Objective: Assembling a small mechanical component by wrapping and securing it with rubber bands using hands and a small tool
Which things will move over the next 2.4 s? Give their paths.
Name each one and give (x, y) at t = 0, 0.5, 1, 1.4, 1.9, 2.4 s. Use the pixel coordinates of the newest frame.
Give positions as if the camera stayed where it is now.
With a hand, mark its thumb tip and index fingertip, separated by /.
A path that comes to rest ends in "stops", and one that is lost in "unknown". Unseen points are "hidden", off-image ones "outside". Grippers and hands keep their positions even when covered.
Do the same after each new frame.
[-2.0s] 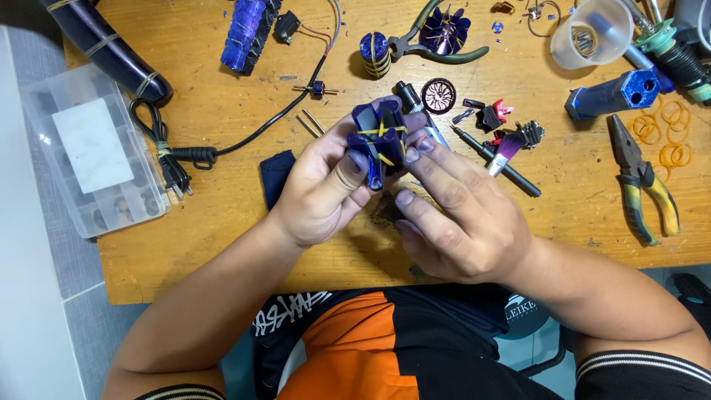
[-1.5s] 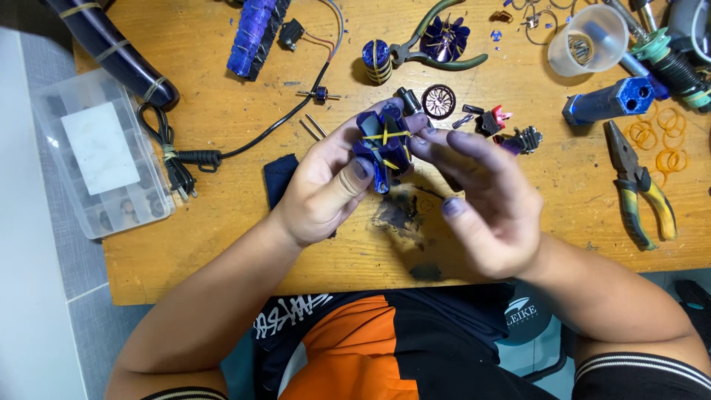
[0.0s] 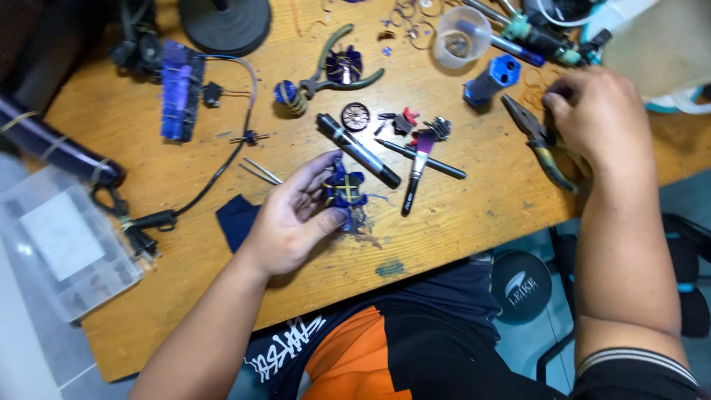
blue plastic component bound with bands: (344, 190) (339, 184) (341, 186) (326, 185) (334, 186) (336, 189)
left hand: (344, 214)/(337, 157) (341, 207)/(335, 149) (341, 211)/(339, 151) (313, 201)/(331, 151) (326, 207)/(338, 156) (328, 210)/(340, 159)
right hand: (549, 92)/(552, 90) (549, 100)/(561, 85) (547, 98)/(546, 91) (568, 74)/(564, 73) (560, 72)/(552, 68) (556, 81)/(553, 75)

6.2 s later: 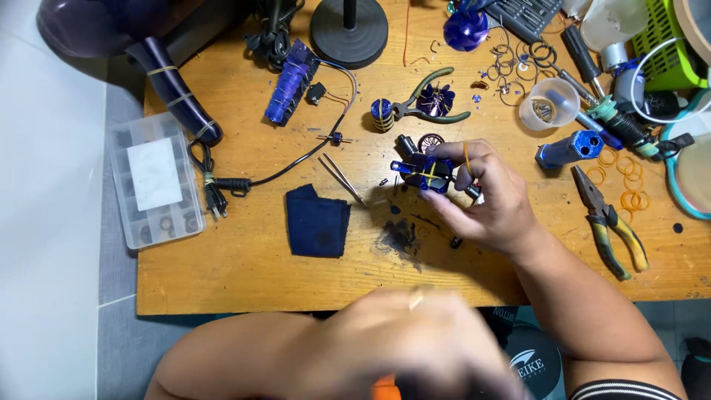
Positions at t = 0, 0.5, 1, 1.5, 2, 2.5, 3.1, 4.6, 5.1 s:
blue plastic component bound with bands: (424, 173) (418, 176) (427, 169) (392, 176) (404, 181) (410, 193) (411, 204) (386, 160) (397, 165)
yellow-orange rubber band: (467, 160) (454, 160) (475, 162) (452, 176) (425, 191) (418, 197) (417, 199) (406, 201) (410, 184)
left hand: outside (473, 374)/(503, 379) (406, 197)/(389, 137) (381, 174)/(391, 128) (398, 187)/(401, 142) (405, 204)/(411, 162) (399, 201)/(420, 178) (391, 186)/(394, 149) (403, 187)/(408, 161)
right hand: (425, 192)/(463, 189) (417, 195)/(454, 189) (419, 194)/(465, 185) (465, 196)/(428, 176) (410, 220)/(421, 170) (412, 227)/(427, 182) (417, 220)/(429, 187) (427, 241)/(418, 250) (429, 201)/(418, 205)

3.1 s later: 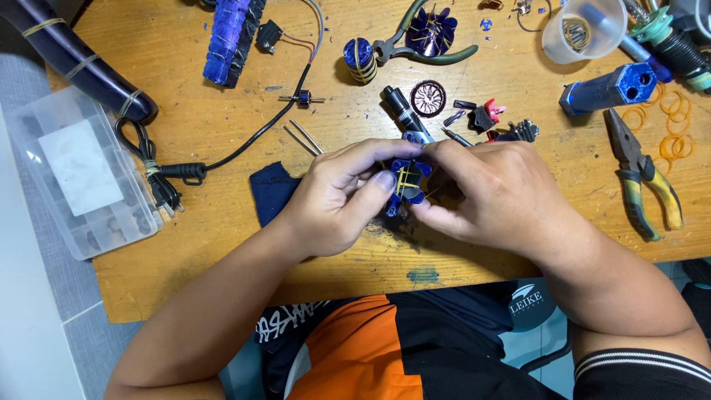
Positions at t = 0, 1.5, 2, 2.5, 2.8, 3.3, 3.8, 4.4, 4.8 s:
blue plastic component bound with bands: (407, 181) (370, 131) (385, 137) (365, 134) (386, 161) (399, 195) (416, 200) (392, 185) (393, 162)
yellow-orange rubber band: (413, 172) (399, 193) (403, 160) (397, 179) (403, 183) (422, 199) (436, 186) (412, 197) (404, 200)
left hand: (391, 181)/(416, 148) (378, 168)/(379, 112) (395, 168)/(399, 129) (372, 165)/(383, 139) (375, 185)/(400, 166) (378, 215)/(415, 196) (403, 228)/(437, 186) (375, 215)/(407, 155) (391, 193)/(397, 125)
right hand: (415, 197)/(428, 156) (429, 250)/(418, 252) (429, 183)/(415, 185) (415, 214)/(428, 234) (422, 196)/(432, 217) (435, 180)/(442, 202) (448, 168)/(453, 188) (423, 200)/(440, 213) (413, 230)/(435, 236)

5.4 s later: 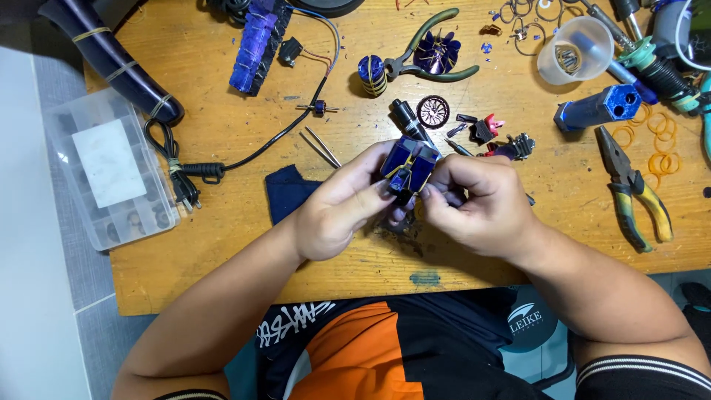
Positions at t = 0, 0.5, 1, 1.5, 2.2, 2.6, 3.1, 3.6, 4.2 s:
blue plastic component bound with bands: (407, 169) (403, 172) (412, 190) (410, 195) (409, 171) (410, 159) (399, 161) (406, 173) (378, 159)
yellow-orange rubber band: (414, 191) (414, 192) (425, 183) (419, 183) (419, 173) (419, 175) (413, 180) (415, 185) (392, 191)
left hand: (392, 190)/(422, 149) (405, 203)/(424, 159) (404, 219)/(428, 163) (404, 220)/(425, 167) (406, 193)/(408, 133) (405, 181)/(397, 118) (387, 185)/(388, 126) (407, 224)/(420, 143) (400, 222)/(384, 133)
right hand: (423, 187)/(443, 204) (422, 180)/(443, 199) (438, 175)/(446, 194) (437, 166)/(438, 191) (437, 175)/(437, 171) (437, 190)/(439, 181) (425, 193)/(434, 178) (435, 196)/(438, 183) (417, 212)/(412, 198)

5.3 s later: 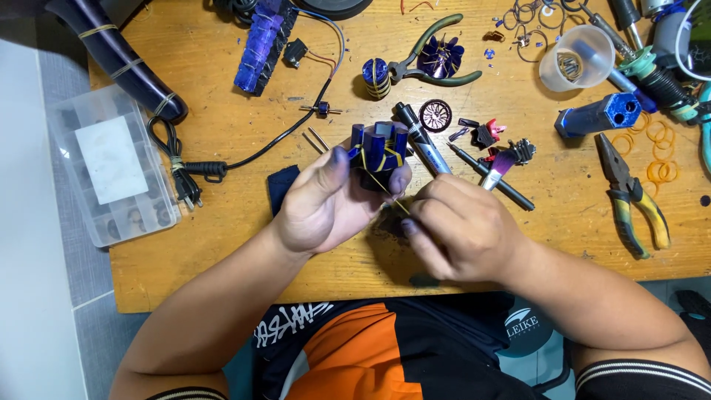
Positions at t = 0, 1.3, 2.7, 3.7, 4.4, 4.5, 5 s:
blue plastic component bound with bands: (378, 152) (381, 205) (408, 214) (415, 183) (409, 184) stops
yellow-orange rubber band: (388, 191) (416, 222) (449, 183) (442, 161) (426, 165) (424, 167) (423, 170)
left hand: (341, 154)/(398, 136) (343, 226)/(411, 177) (408, 244)/(410, 177) (417, 219)/(423, 148) (411, 211)/(423, 152) (411, 211)/(420, 154) (417, 215)/(417, 163)
right hand: (408, 222)/(416, 219) (443, 213)/(452, 228) (534, 257)/(440, 186) (432, 202)/(431, 155) (424, 202)/(416, 163) (424, 203)/(415, 162) (428, 222)/(416, 170)

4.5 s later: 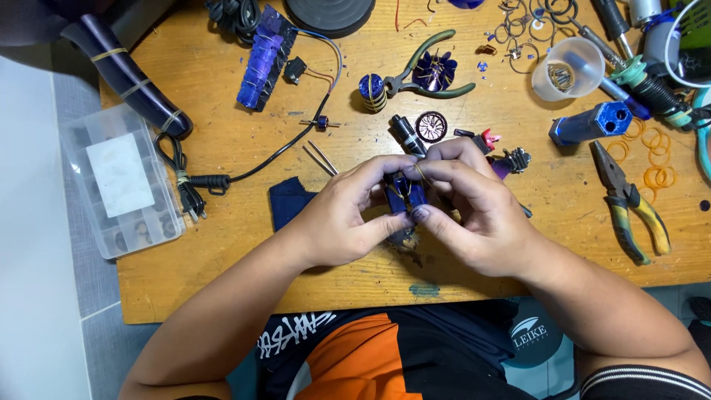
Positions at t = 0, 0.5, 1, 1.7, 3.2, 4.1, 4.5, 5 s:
blue plastic component bound with bands: (404, 193) (404, 192) (402, 188) (408, 190) (394, 173) (387, 175) (390, 177) (402, 162)
yellow-orange rubber band: (420, 176) (419, 179) (410, 184) (418, 182) (396, 175) (388, 177) (392, 179) (403, 165)
left hand: (409, 218)/(416, 163) (414, 223)/(413, 171) (417, 222)/(409, 169) (424, 223)/(414, 169) (393, 190)/(395, 152) (372, 180)/(401, 149) (388, 183)/(407, 144) (393, 192)/(398, 132)
right hand: (420, 211)/(411, 171) (424, 229)/(412, 178) (418, 250)/(403, 180) (442, 244)/(418, 187) (458, 208)/(469, 176) (439, 195)/(452, 170) (406, 203)/(413, 160) (422, 183)/(430, 131)

